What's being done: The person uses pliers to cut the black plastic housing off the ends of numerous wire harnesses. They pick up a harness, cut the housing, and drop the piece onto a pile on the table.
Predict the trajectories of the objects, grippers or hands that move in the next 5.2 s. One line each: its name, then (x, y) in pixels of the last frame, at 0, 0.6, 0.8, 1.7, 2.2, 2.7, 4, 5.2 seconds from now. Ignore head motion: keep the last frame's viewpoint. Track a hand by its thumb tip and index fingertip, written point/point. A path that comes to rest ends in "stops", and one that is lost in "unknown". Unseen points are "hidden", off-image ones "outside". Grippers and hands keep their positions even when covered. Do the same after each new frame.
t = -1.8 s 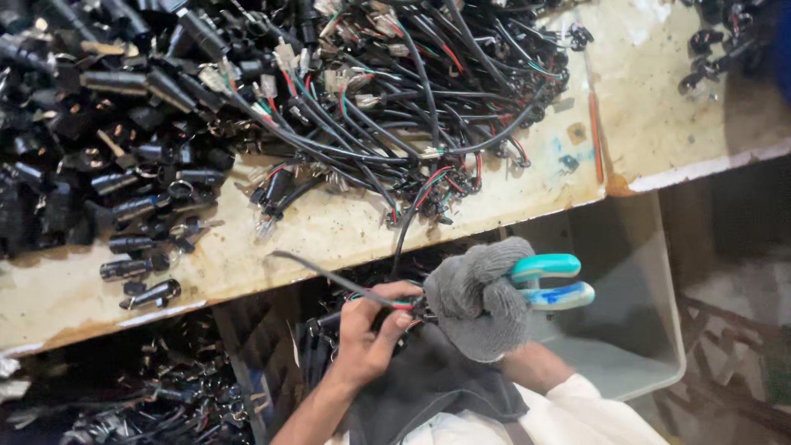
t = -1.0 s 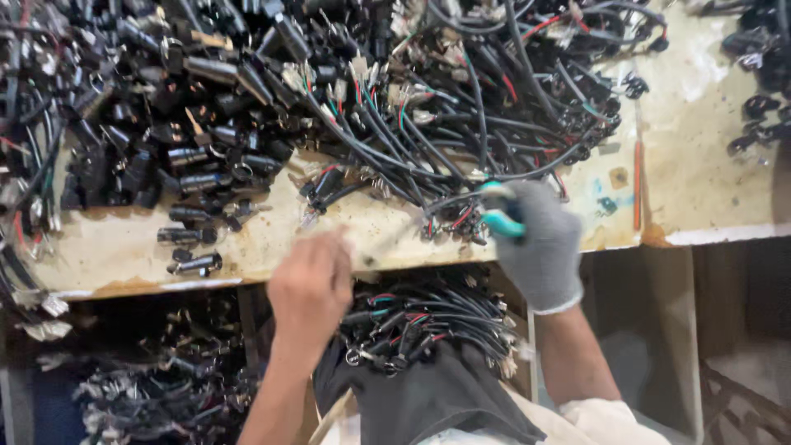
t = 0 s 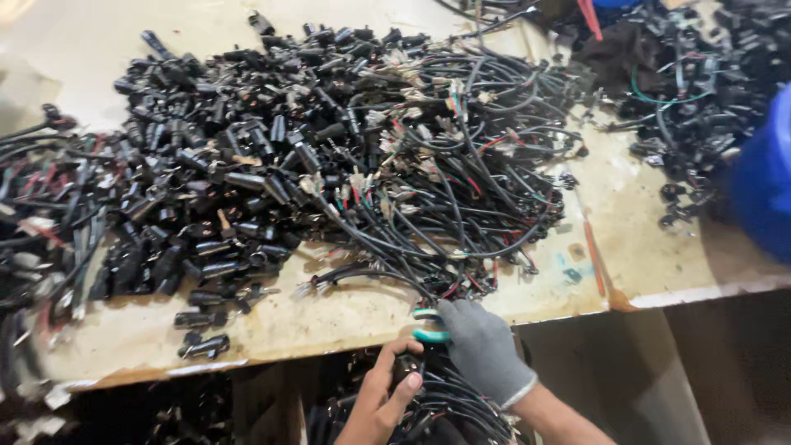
teal-handled pliers: (431, 325) (437, 387) (472, 349) (467, 264) (473, 307) (463, 322) (439, 350) (435, 399)
black wire harness: (373, 274) (375, 295) (376, 291) hidden hidden hidden hidden hidden
black lock cylinder: (205, 347) (205, 347) (205, 347) (205, 347) (199, 352) (223, 361) (403, 355) (405, 371)
black wire harness: hidden hidden hidden hidden (428, 251) (418, 253) (402, 260) (402, 274)
left hand: (415, 375)/(415, 350) (420, 367)/(424, 354) (421, 364)/(422, 349) (374, 364)/(379, 348) (253, 304)/(230, 286) (240, 349)/(212, 329) (414, 353)/(419, 332) (422, 364)/(427, 362)
right hand: (457, 336)/(443, 310) (425, 378)/(423, 364) (448, 342)/(453, 329) (480, 274)/(474, 252) (467, 302)/(472, 284) (464, 326)/(466, 303) (428, 342)/(429, 331) (424, 388)/(427, 362)

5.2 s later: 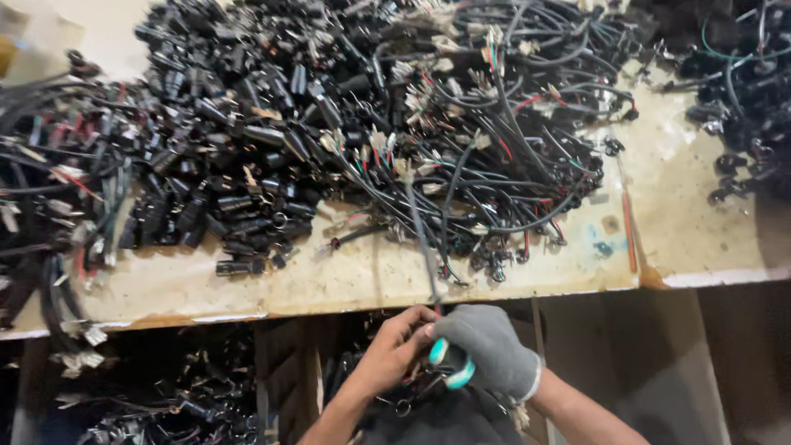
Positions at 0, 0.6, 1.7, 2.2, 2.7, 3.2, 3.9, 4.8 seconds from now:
teal-handled pliers: (450, 363) (465, 346) (449, 277) (454, 281) (429, 348) (443, 335) (461, 317) (425, 391)
black lock cylinder: hidden hidden (236, 284) (312, 269) (389, 292) (357, 289) (351, 302) (411, 333)
black wire harness: (452, 195) (452, 195) (452, 195) (452, 195) (452, 195) (452, 195) (452, 195) (439, 231)
left hand: (438, 329)/(443, 327) (434, 335)/(440, 330) (275, 263)/(274, 293) (323, 271)/(305, 278) (402, 301)/(395, 296) (346, 266)/(360, 271) (345, 284)/(359, 279) (422, 342)/(424, 322)
right hand: (439, 352)/(443, 327) (446, 337)/(443, 324) (456, 264)/(452, 249) (455, 267)/(459, 252) (413, 333)/(417, 318) (529, 64)/(540, 62) (467, 305)/(465, 282) (444, 365)/(433, 346)

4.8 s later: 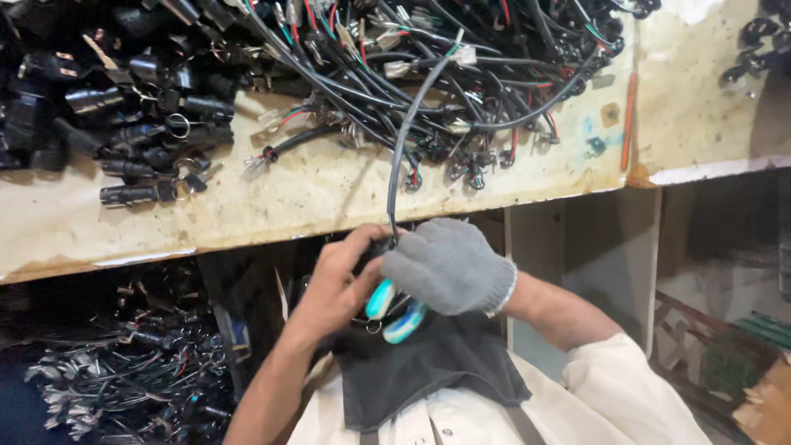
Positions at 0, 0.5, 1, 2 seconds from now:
teal-handled pliers: (393, 309) (545, 240) (689, 156) (487, 187)
black lock cylinder: (374, 251) (391, 264) hidden hidden
black wire harness: (405, 126) (414, 143) (522, 236) hidden
black wire harness: hidden hidden (383, 120) (383, 136)
left hand: (387, 261)/(389, 236) (408, 276)/(403, 249) (416, 309)/(439, 284) (293, 221)/(290, 184)
right hand: (412, 280)/(399, 263) (496, 241)/(490, 252) (608, 147)/(616, 131) (429, 202)/(433, 202)

